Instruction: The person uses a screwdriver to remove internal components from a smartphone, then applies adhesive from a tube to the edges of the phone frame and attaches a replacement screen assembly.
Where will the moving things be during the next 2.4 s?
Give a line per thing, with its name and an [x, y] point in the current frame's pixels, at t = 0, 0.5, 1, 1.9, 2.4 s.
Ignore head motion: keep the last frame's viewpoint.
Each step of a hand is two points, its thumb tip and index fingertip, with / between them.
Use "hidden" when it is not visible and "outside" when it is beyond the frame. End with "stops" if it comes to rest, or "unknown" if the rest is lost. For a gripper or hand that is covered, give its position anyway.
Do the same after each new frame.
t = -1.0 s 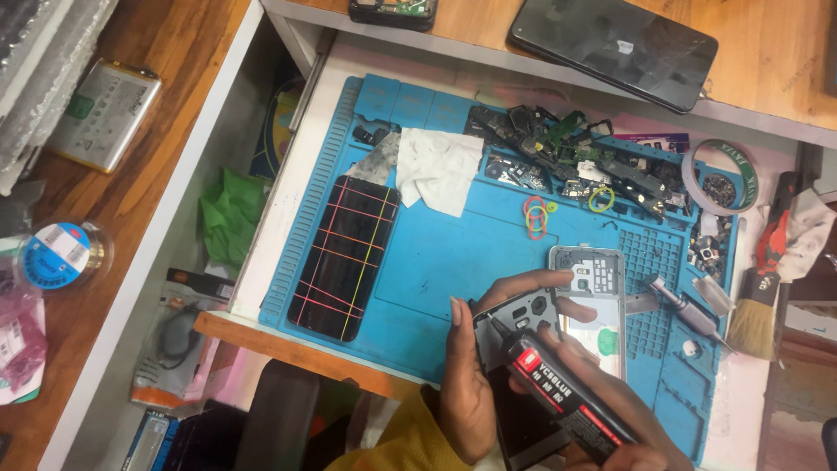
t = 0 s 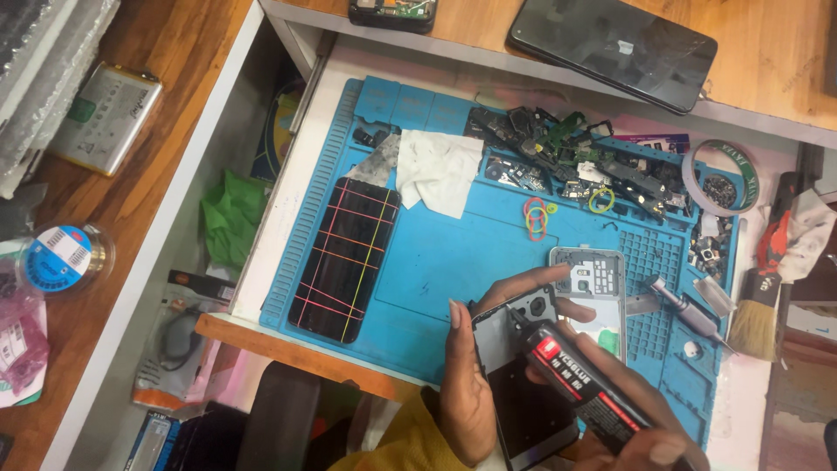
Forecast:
black and red adhesive tube: [586, 390] [586, 384] [587, 381] [601, 373] [602, 374]
right hand: [662, 408]/[583, 336] [677, 427]/[593, 342] [686, 428]/[603, 347] [693, 426]/[607, 345] [689, 428]/[607, 352]

